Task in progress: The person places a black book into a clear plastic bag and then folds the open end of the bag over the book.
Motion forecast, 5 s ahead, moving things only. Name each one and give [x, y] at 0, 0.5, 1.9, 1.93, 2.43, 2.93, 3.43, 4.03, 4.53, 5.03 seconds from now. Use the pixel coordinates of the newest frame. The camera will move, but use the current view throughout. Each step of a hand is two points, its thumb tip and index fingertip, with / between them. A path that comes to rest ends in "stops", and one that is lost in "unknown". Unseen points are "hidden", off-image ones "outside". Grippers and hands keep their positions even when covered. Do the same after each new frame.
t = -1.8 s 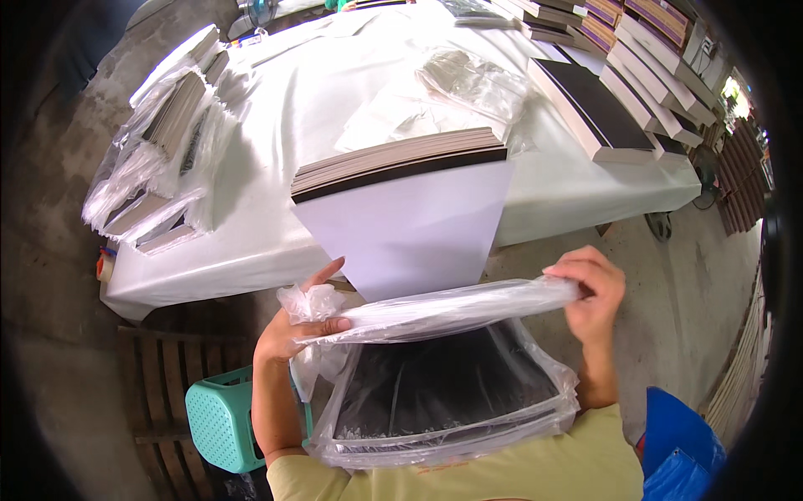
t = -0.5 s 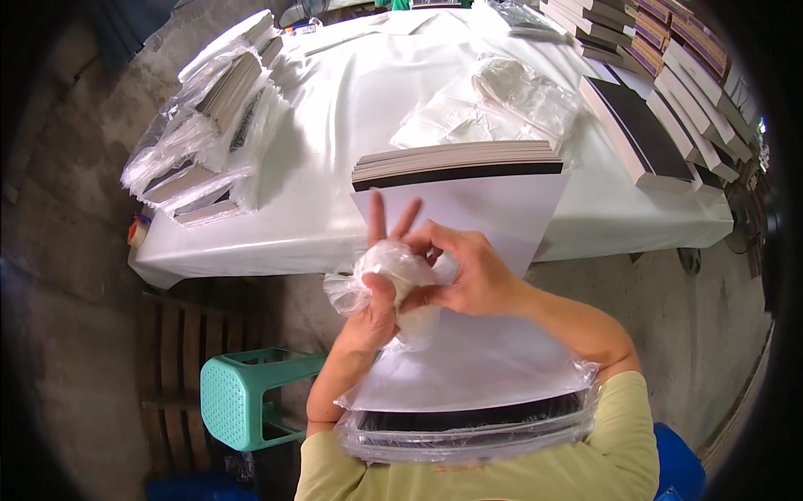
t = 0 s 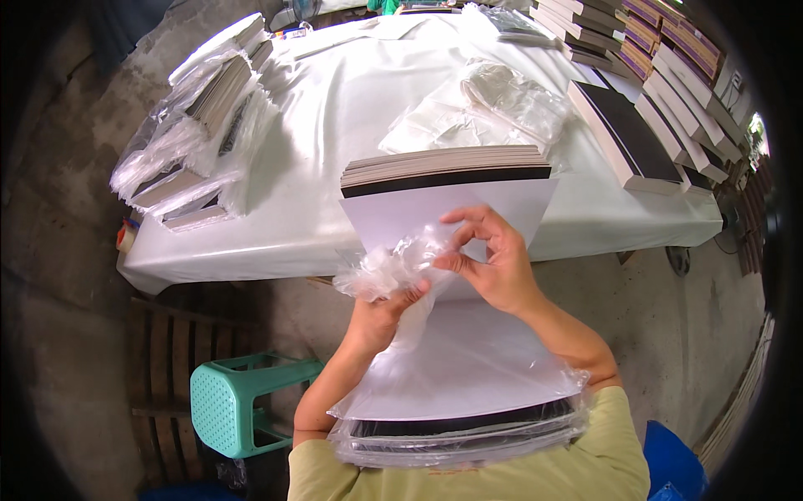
bunch of clear plastic bags: [383, 278] [376, 280] [341, 285] [342, 297] [389, 321] [345, 332] [323, 291] [335, 295] [368, 308] [365, 297]
black and white board: [445, 219] [445, 219] [445, 219] [445, 219] [445, 219] [445, 219] [445, 219] [450, 274] [457, 366] [468, 376]
clear plastic bag: [427, 257] [430, 275] [435, 307] [449, 297] [519, 306] [465, 294] [461, 292] [452, 283] [457, 371] [468, 380]
left hand: [425, 283]/[412, 256] [405, 268]/[398, 257] [299, 313]/[345, 262] [314, 329]/[360, 262] [387, 363]/[404, 311] [388, 362]/[400, 312] [356, 306]/[348, 269] [341, 274]/[351, 261] [382, 308]/[379, 307] [346, 271]/[352, 212]
right hand: [444, 256]/[443, 227] [467, 241]/[470, 191] [588, 269]/[544, 259] [596, 275]/[556, 255] [604, 224]/[570, 195] [589, 222]/[555, 196] [570, 309]/[553, 254] [575, 261]/[575, 245] [501, 296]/[504, 290] [413, 328]/[401, 249]

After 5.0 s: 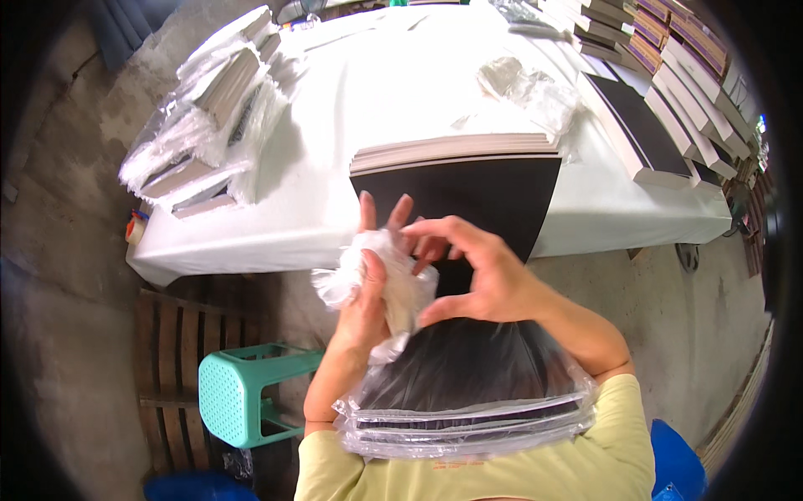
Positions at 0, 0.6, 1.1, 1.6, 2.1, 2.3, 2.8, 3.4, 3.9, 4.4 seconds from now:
bunch of clear plastic bags: [376, 282] [399, 267] [305, 283] [421, 272] [390, 308] [321, 297] [331, 290] [347, 304] [310, 261] [366, 256]
black and white board: [470, 207] [470, 207] [470, 207] [470, 207] [470, 207] [470, 207] [470, 207] [470, 207] [470, 207] [471, 228]
clear plastic bag: hidden [445, 248] [430, 277] [472, 268] [504, 269] [454, 286] [469, 292] [413, 267] [432, 257] [467, 226]
left hand: [358, 254]/[365, 197] [446, 265]/[431, 242] [299, 256]/[310, 279] [465, 256]/[465, 256] [409, 377]/[445, 327] [312, 319]/[341, 305] [421, 365]/[433, 294] [279, 283]/[312, 206] [337, 283]/[330, 227] [363, 232]/[357, 199]
right hand: [425, 314]/[414, 234] [445, 242]/[446, 194] [504, 215]/[502, 187] [495, 232]/[504, 255] [591, 169]/[588, 195] [570, 211]/[537, 232] [510, 348]/[490, 321] [531, 274]/[527, 282] [537, 260]/[554, 249] [562, 214]/[576, 178]

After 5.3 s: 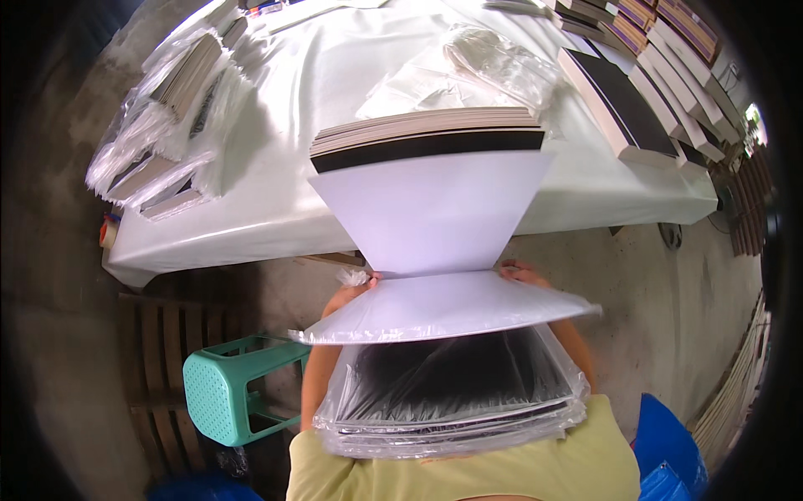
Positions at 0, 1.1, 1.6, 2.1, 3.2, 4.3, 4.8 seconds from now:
bunch of clear plastic bags: [355, 277] [355, 259] [303, 268] [410, 264] [293, 287] [299, 257] [316, 284]
black and white board: [445, 307] [438, 374] stops
black and white board: [435, 213] [435, 213] [435, 213] [435, 213] [435, 213] [434, 213] [451, 250]
clear plastic bag: [445, 313] [439, 378] stops
clear plastic bag: hidden [418, 252] [406, 269] [374, 295] [408, 302] [410, 217] [436, 281]
left hand: [376, 281]/[378, 280] [405, 251]/[394, 228] [283, 239]/[311, 236] [470, 275]/[454, 224] [333, 331]/[344, 282] [318, 207]/[308, 180] [358, 266]/[354, 259]
right hand: [503, 273]/[501, 267] [430, 223]/[439, 216] [484, 201]/[481, 153] [460, 230]/[464, 224] [535, 297]/[497, 247] [551, 181]/[546, 139] [573, 261]/[548, 220]

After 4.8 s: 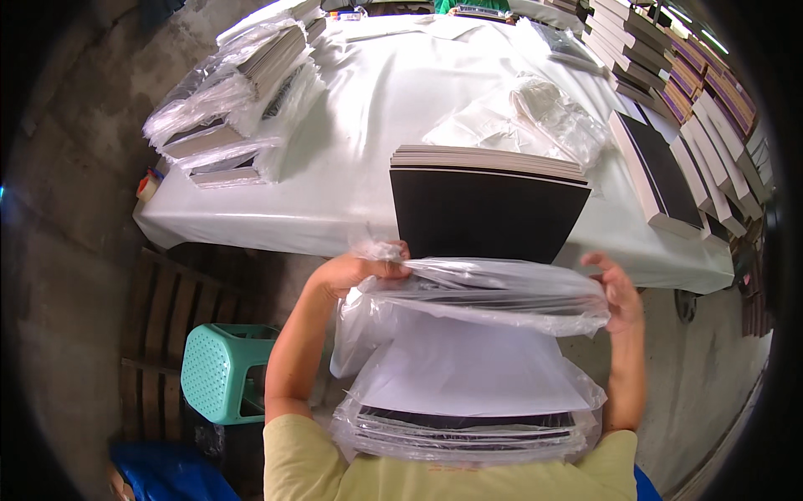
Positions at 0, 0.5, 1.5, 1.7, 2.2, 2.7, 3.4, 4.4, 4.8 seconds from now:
bunch of clear plastic bags: [364, 282] [384, 294] [426, 261] [423, 274] [306, 273] [447, 279] [375, 307] [377, 304] [363, 312]
black and white board: [489, 278] [472, 312] [491, 371] stops
clear plastic bag: [483, 296] [478, 315] [490, 374] stops
clear plastic bag: hidden hidden [461, 243] [470, 257] [430, 280] [476, 293] [509, 291] [521, 308] [508, 283]
left hand: [407, 273]/[403, 267] [392, 290]/[394, 287] [455, 236]/[460, 206] [468, 262]/[462, 251] [279, 225]/[292, 239] [496, 310]/[499, 281] [390, 345]/[443, 293] [388, 328]/[410, 270] [389, 343]/[422, 278]
right hand: [597, 302]/[581, 264] [523, 312]/[524, 304] [463, 232]/[471, 230] [482, 224]/[483, 220] [530, 233]/[530, 231] [532, 223]/[524, 238] [619, 205]/[603, 210] [625, 263]/[591, 234] [609, 301]/[594, 272]

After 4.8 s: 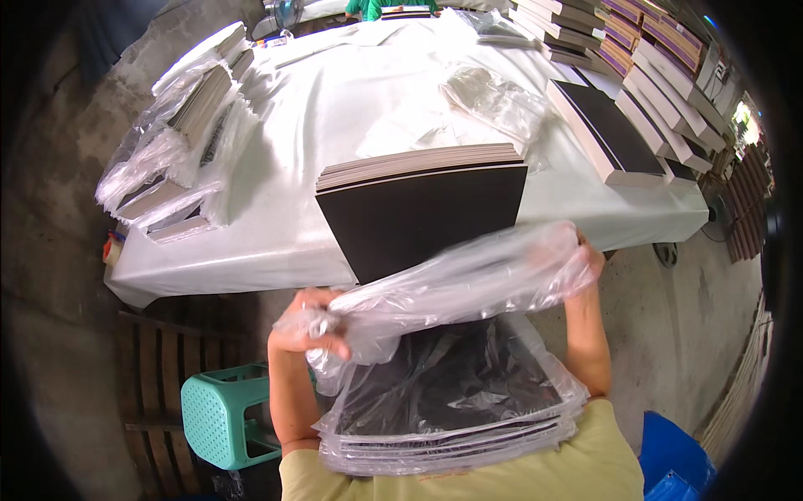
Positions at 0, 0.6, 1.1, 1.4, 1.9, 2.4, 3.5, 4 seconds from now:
bunch of clear plastic bags: [320, 338] [329, 281] [308, 341] [324, 336] [327, 331] [340, 321] [312, 335] [338, 289]
black and white board: [422, 223] [439, 240] [438, 297] [449, 307] [451, 318] [443, 348] [444, 362] [438, 365]
clear plastic bag: [458, 282] [443, 224] [439, 297] [460, 317] [456, 316] [449, 353] [447, 366] [438, 368]
left hand: [353, 363]/[370, 295] [335, 250]/[325, 219] [325, 321]/[314, 306] [355, 310]/[359, 302] [360, 308]/[368, 288] [355, 311]/[359, 309] [293, 295]/[298, 287] [340, 281]/[328, 206]
right hand: [572, 276]/[550, 250] [537, 193]/[538, 171] [557, 244]/[557, 232] [554, 287]/[550, 265] [553, 293]/[552, 258] [517, 301]/[513, 273] [512, 297]/[509, 287] [374, 326]/[368, 258]

